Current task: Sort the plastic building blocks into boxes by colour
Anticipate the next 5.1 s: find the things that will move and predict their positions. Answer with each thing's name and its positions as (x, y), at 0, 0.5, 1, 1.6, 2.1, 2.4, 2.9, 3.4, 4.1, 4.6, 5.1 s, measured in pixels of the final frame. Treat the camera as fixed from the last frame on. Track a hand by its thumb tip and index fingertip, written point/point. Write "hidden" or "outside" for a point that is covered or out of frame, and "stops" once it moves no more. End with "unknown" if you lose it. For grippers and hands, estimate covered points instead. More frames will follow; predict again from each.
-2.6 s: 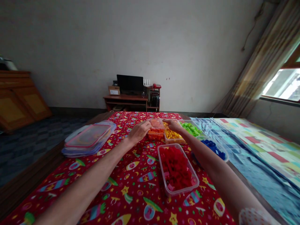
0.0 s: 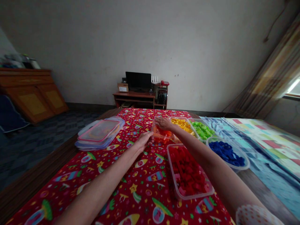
pink-rimmed lid: (99, 131) (99, 131) (101, 132) (102, 121) (202, 160) (198, 170) (191, 168) stops
left hand: (155, 132)/(153, 136) (130, 134)/(130, 133) (103, 138)/(106, 136) (83, 120)/(83, 114) (168, 164)/(165, 158) (174, 176)/(169, 172) (177, 182)/(174, 189) (176, 166)/(171, 168) (175, 161)/(173, 163) (177, 162)/(169, 169) (177, 162)/(168, 167)
right hand: (156, 124)/(154, 121) (168, 121)/(165, 120) (183, 139)/(177, 138) (179, 147)/(171, 143) (210, 135)/(202, 131) (225, 151)/(212, 147) (197, 145)/(191, 142) (194, 148)/(188, 148) (197, 148)/(189, 153) (194, 147)/(186, 148) (199, 151)/(197, 161)

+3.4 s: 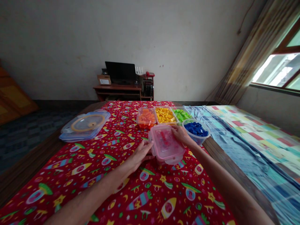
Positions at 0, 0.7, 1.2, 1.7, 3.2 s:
right hand: (172, 129)/(168, 130) (174, 128)/(168, 133) (171, 128)/(166, 130) (175, 130)/(174, 138) (175, 139)/(173, 146)

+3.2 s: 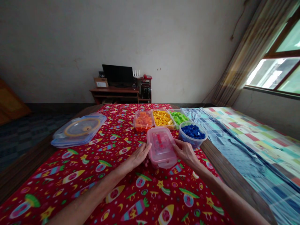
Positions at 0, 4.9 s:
round orange-rimmed lid: (82, 127) (191, 129)
left hand: (153, 144)/(149, 153) (177, 127)/(177, 132)
right hand: (172, 143)/(170, 149) (200, 122)/(192, 124)

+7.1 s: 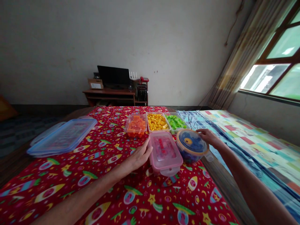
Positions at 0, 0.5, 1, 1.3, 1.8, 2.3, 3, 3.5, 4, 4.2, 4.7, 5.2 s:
clear box of green blocks: (176, 122) (176, 122) (175, 122) (178, 117) (161, 111) (106, 187) (103, 199) (95, 212) (95, 212) (95, 212) (93, 216) (97, 209)
blue-rimmed lid with writing: (65, 136) (65, 136) (65, 136) (65, 136) (65, 136) (67, 134) (68, 123) (86, 139) (103, 190) (108, 192) (108, 192) (110, 189)
left hand: (152, 147)/(152, 138) (134, 134)/(138, 130) (137, 133)/(140, 129) (120, 135)/(125, 130) (79, 145)/(81, 144) (77, 143)/(74, 144) (57, 122)/(49, 126) (43, 159)/(53, 168) outside outside (74, 201)/(83, 200) (81, 205)/(85, 210)
right hand: (198, 135)/(194, 133) (183, 120)/(182, 121) (186, 125)/(186, 127) (192, 123)/(190, 125) (182, 115)/(181, 120) (146, 171)/(147, 179) (139, 181)/(137, 184) (122, 149)/(118, 134) (133, 171)/(130, 163) (133, 170)/(131, 167) (142, 180)/(124, 179) (127, 174)/(124, 167)

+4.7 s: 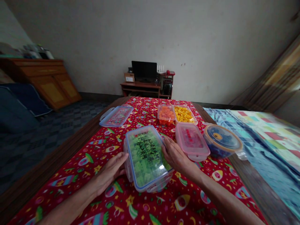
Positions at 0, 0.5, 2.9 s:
clear box of green blocks: (149, 162) (149, 161) (208, 115)
blue-rimmed lid with writing: (149, 156) (149, 155) (208, 111)
left hand: (130, 155)/(132, 157) (134, 159)/(134, 164) (124, 128)/(124, 127)
right hand: (172, 156)/(159, 151) (160, 149)/(157, 144) (218, 114)/(218, 114)

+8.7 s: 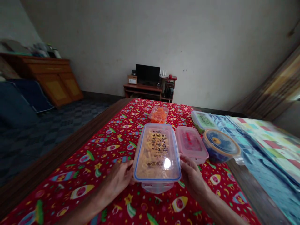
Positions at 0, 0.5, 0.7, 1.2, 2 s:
left hand: (138, 171)/(136, 175) (138, 148)/(139, 153) (140, 150)/(139, 152) (140, 148)/(138, 151) (142, 143)/(142, 139)
right hand: (178, 160)/(177, 157) (174, 163)/(172, 163) (176, 164)/(173, 157) (176, 164)/(171, 152) (167, 164)/(168, 146)

